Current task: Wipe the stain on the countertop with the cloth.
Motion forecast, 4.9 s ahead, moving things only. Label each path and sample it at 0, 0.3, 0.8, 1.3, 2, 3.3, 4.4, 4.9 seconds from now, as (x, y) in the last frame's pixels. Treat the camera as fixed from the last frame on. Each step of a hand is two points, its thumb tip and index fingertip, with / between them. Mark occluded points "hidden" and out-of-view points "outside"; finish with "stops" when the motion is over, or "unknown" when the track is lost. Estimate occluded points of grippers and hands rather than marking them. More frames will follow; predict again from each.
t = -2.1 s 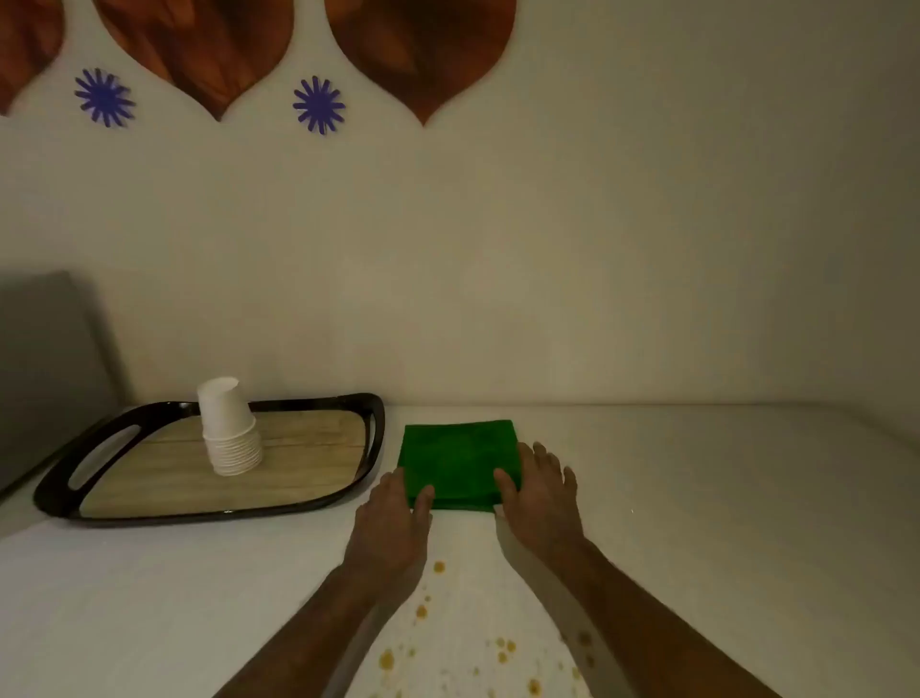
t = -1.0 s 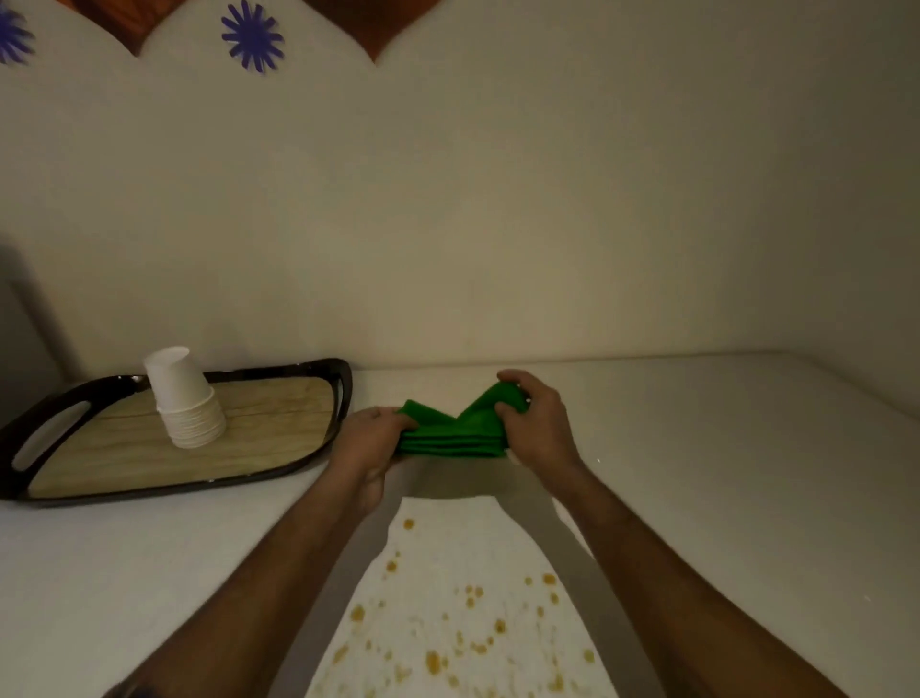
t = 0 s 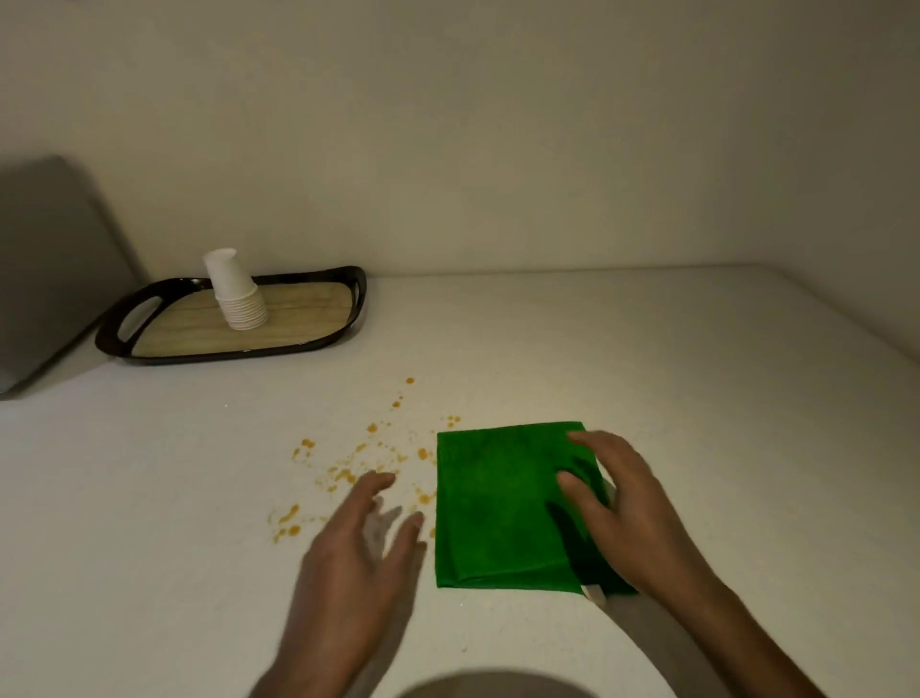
green cloth: (517, 505) (523, 505) (401, 585) (358, 625) (312, 483) (476, 389) (417, 604) (483, 688)
left hand: (423, 519)/(404, 475) (248, 541)/(234, 513) (191, 578)/(193, 536) (185, 574)/(189, 527) (182, 525)/(189, 487) (230, 482)/(246, 442) (240, 487)/(247, 456) (245, 487)/(251, 454)
right hand: (564, 473)/(567, 433) (480, 499)/(486, 450) (349, 585)/(370, 520) (296, 623)/(328, 547) (257, 477)/(286, 442) (428, 372)/(460, 359) (337, 605)/(372, 549) (408, 649)/(451, 576)

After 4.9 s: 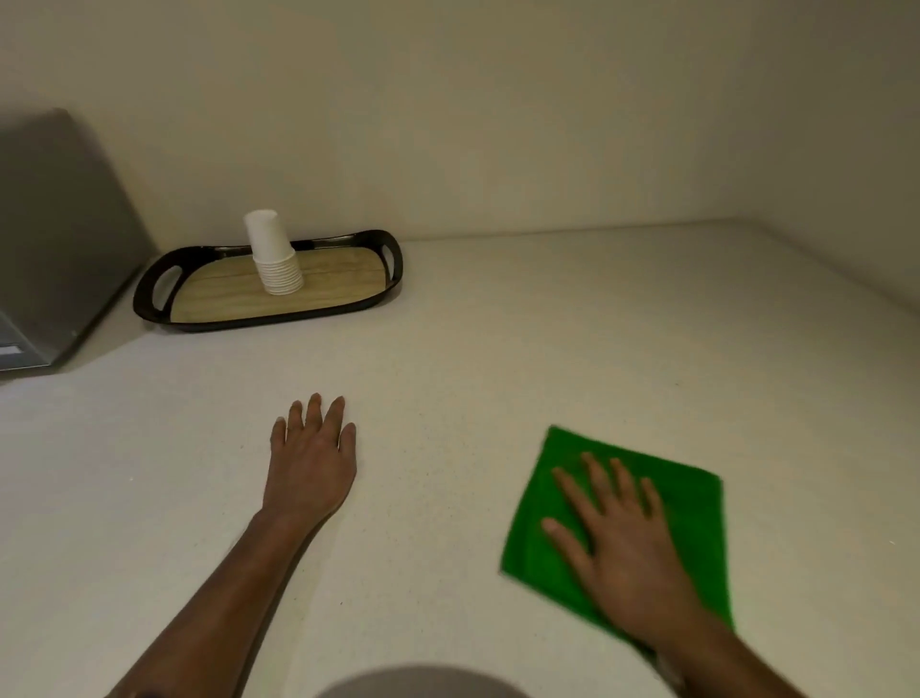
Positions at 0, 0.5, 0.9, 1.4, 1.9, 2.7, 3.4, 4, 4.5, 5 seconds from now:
green cloth: (622, 535) (617, 479) (414, 486) (475, 530) (549, 417) (634, 391) (660, 365) (596, 333) (738, 456) (554, 452)
left hand: (346, 427)/(336, 401) (322, 445)/(313, 416) (294, 458)/(287, 427) (301, 477)/(290, 443) (287, 491)/(267, 458) (304, 452)/(287, 426) (435, 395)/(414, 376) (483, 385)/(459, 363) (469, 393)/(447, 368) (433, 423)/(419, 402)
right hand: (548, 523)/(557, 472) (551, 450)/(569, 422) (343, 492)/(363, 445) (398, 535)/(412, 479) (494, 404)/(502, 378) (582, 363)/(594, 351) (615, 340)/(623, 328) (558, 317)/(563, 306) (684, 426)/(682, 401) (499, 443)/(507, 403)

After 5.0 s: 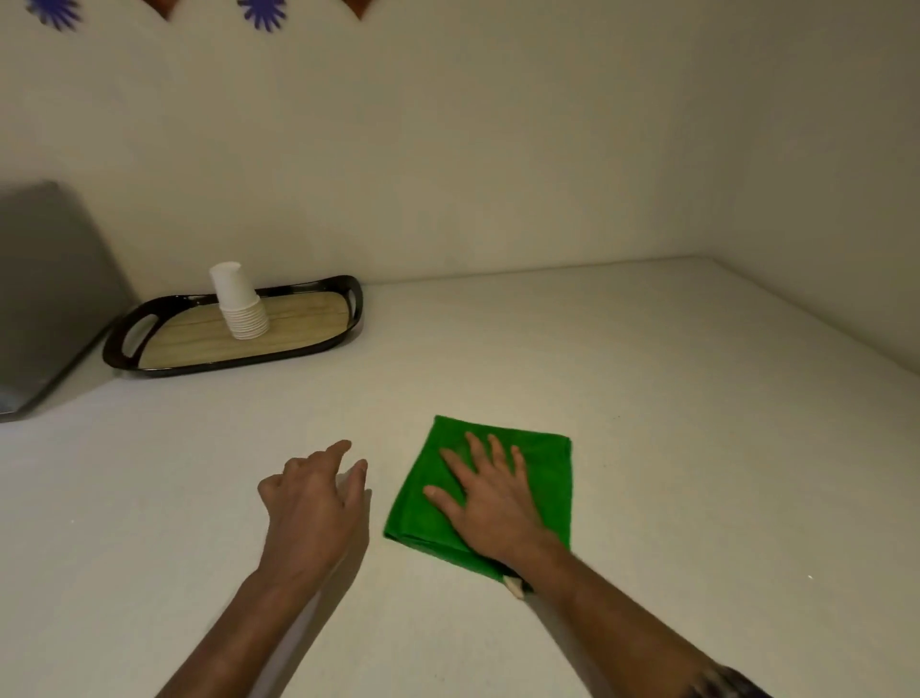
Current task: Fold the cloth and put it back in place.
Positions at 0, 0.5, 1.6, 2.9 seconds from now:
green cloth: (487, 496) (414, 530) (430, 443) (422, 320)
left hand: (359, 467)/(351, 446) (359, 467)/(340, 465) (382, 402)/(368, 407) (407, 314)/(406, 308)
right hand: (428, 487)/(446, 446) (370, 509)/(380, 463) (474, 389)/(474, 350) (430, 312)/(435, 302)

